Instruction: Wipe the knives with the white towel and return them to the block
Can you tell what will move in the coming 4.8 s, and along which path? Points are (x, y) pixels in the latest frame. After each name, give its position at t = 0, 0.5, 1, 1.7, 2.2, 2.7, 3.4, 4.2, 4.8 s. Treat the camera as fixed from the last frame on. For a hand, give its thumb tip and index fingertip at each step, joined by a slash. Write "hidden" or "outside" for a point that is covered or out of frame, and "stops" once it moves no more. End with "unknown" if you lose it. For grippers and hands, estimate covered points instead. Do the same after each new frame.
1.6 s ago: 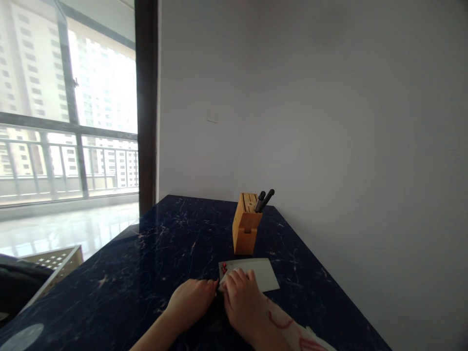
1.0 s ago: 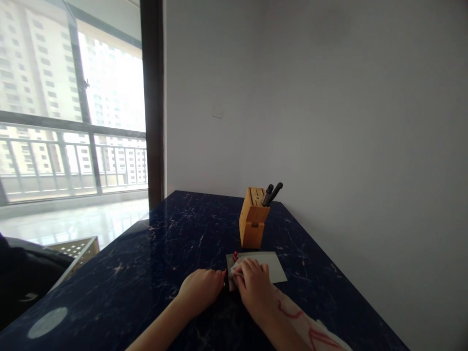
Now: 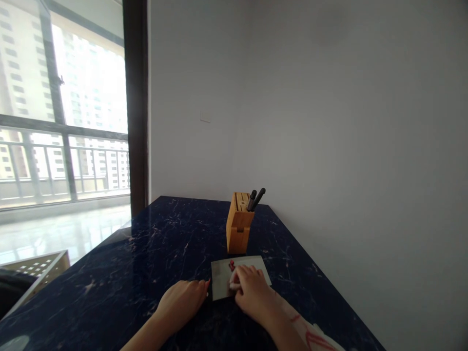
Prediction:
cleaver with black handle: (233, 277) (230, 277) (230, 276) (213, 241) (204, 237) (199, 239) (180, 240) (188, 250) (167, 264)
white towel with red pattern: (288, 312) (287, 299) (281, 310) (286, 302) (282, 301) (282, 301) (282, 301) (282, 301) (289, 306)
left hand: (207, 285)/(202, 296) (207, 286)/(202, 296) (207, 284)/(200, 297) (197, 275)/(181, 292) (197, 269)/(191, 289) (198, 268)/(198, 287) (201, 270)/(208, 274) (182, 255)/(192, 274) (191, 260)/(193, 276)
right hand: (245, 290)/(236, 283) (250, 266)/(241, 259) (237, 280)/(226, 274) (255, 265)/(252, 249) (243, 263)/(230, 284) (236, 269)/(224, 298) (229, 282)/(225, 287) (227, 287)/(225, 291) (250, 269)/(245, 273)

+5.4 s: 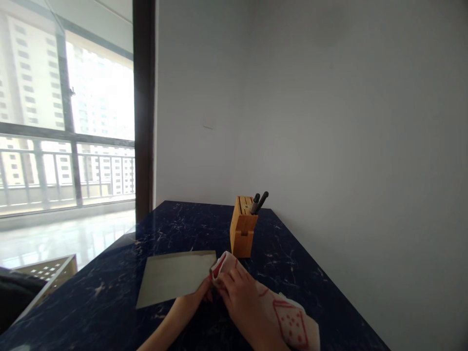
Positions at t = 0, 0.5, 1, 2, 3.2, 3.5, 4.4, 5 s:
white towel with red pattern: (273, 305) (275, 306) (275, 309) (274, 311) (281, 310) (279, 313) (289, 314) (291, 307)
left hand: (213, 276)/(210, 296) (213, 277)/(216, 292) (214, 279)/(220, 281) (215, 278)/(221, 279) (212, 281)/(216, 278) (214, 284)/(219, 278) (210, 276)/(215, 293) (204, 273)/(210, 287)
right hand: (223, 289)/(217, 282) (231, 287)/(222, 284) (232, 288)/(222, 281) (234, 289)/(225, 278) (244, 286)/(236, 278) (236, 289)/(227, 285) (252, 283)/(244, 280) (242, 286)/(233, 266)

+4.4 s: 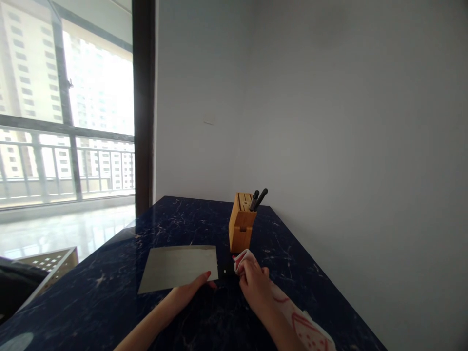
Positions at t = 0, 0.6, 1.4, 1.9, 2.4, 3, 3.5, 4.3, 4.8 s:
cleaver with black handle: (190, 267) (187, 264) (207, 246) (201, 256) (195, 254) (200, 261) (200, 261) (196, 255) (181, 248)
white towel with red pattern: (284, 306) (287, 300) (287, 300) (288, 301) (294, 305) (274, 298) (274, 300) (289, 301) (283, 301)
left hand: (208, 270)/(213, 286) (203, 266)/(208, 280) (195, 255)/(204, 246) (196, 261)/(196, 253) (195, 259)/(195, 252) (206, 265)/(209, 261) (205, 264)/(208, 260) (196, 260)/(195, 254) (176, 254)/(176, 248)
right hand: (249, 277)/(241, 274) (239, 280)/(231, 260) (239, 263)/(235, 274) (251, 264)/(245, 258) (260, 265)/(252, 263) (238, 274)/(224, 266) (238, 278)/(225, 269) (253, 278)/(248, 276) (246, 275)/(242, 272)

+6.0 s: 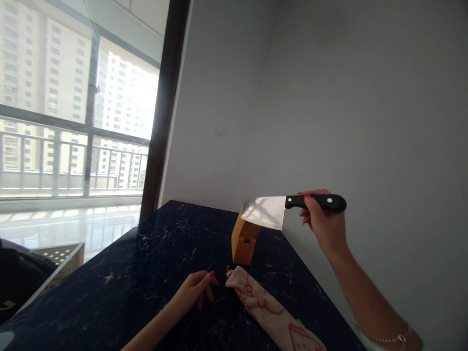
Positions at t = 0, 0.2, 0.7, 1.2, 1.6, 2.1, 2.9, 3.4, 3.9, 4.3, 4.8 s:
cleaver with black handle: (276, 210) (270, 208) (265, 198) (248, 193) (247, 200) stops
white towel with red pattern: (271, 312) (271, 312) (271, 312) (271, 312) (271, 312) (271, 312) (271, 312) (271, 312) (271, 312) (282, 319) (293, 325)
slim knife with black and steel handle: hidden hidden hidden hidden (258, 208) (275, 189) (210, 262) (208, 257) (216, 260) (219, 260) (223, 267)
black-handled knife: (265, 212) (265, 212) (265, 212) (265, 212) (265, 212) (265, 212) (265, 212) (270, 225) (265, 211) stops
left hand: (214, 273)/(217, 285) (214, 278)/(214, 292) (213, 277)/(214, 291) (214, 280)/(214, 292) (215, 280)/(215, 292) (213, 280)/(214, 292) (213, 267)/(229, 264) (216, 271)/(217, 277) (214, 273)/(216, 283) (215, 275)/(214, 288) (218, 283)/(210, 299)
right hand: (305, 198)/(301, 197) (300, 187)/(297, 188) (281, 172)/(281, 177) (245, 186)/(251, 189) (254, 213)/(259, 208) (278, 177)/(279, 178) (228, 292)/(227, 280) (269, 225)/(274, 220) (265, 238)/(271, 230) (245, 273)/(242, 265) (260, 275)/(258, 273)

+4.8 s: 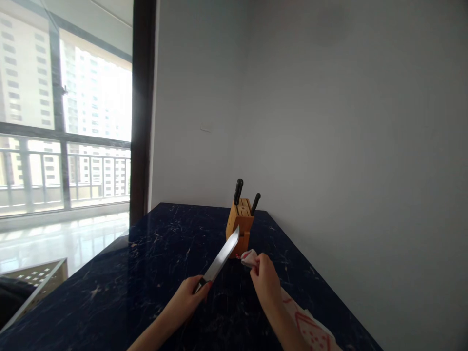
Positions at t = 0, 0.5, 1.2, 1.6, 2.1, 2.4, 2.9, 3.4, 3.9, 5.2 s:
white towel with red pattern: (290, 310) (288, 311) (272, 308) (273, 309) (278, 308) (272, 309) (273, 312) (297, 312) (299, 310) (304, 315)
slim knife with black and steel handle: (218, 263) (223, 280) (227, 273) (227, 275) (228, 275) (228, 275) (227, 274) (227, 287) (225, 278) (229, 285)
left hand: (213, 279)/(207, 297) (217, 294)/(213, 305) (213, 298)/(213, 306) (214, 299)/(214, 303) (218, 300)/(214, 304) (215, 301)/(214, 305) (209, 301)/(213, 306) (212, 302)/(212, 310) (211, 296)/(211, 305) (210, 302)/(211, 309)
right hand: (257, 266)/(254, 264) (253, 264)/(253, 262) (229, 289)/(223, 284) (227, 284)/(222, 282) (231, 281)/(227, 279) (223, 291)/(218, 289) (223, 290)/(219, 286) (253, 260)/(252, 258) (266, 253)/(266, 250) (259, 261)/(258, 260)

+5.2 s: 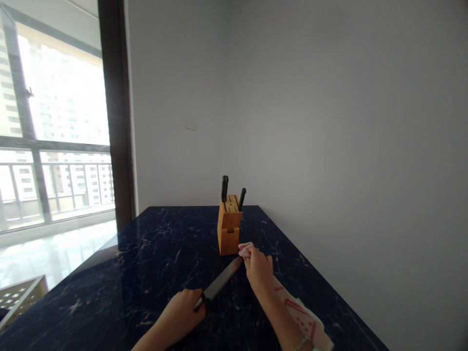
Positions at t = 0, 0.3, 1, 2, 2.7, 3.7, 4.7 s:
white towel with red pattern: (288, 303) (291, 305) (259, 305) (262, 309) (268, 311) (278, 305) (264, 309)
slim knife with black and steel handle: (219, 283) (219, 281) (216, 271) (218, 273) (214, 267) (216, 272) (222, 278)
left hand: (199, 303)/(200, 310) (198, 302)/(200, 309) (197, 301)/(201, 304) (199, 305)/(201, 309) (200, 295)/(202, 300) (204, 289)/(203, 290) (207, 298)/(208, 296)
right hand: (248, 256)/(247, 255) (255, 253)/(254, 253) (216, 280)/(210, 277) (213, 287)/(207, 292) (222, 280)/(218, 282) (251, 250)/(250, 252) (218, 283)/(213, 280)

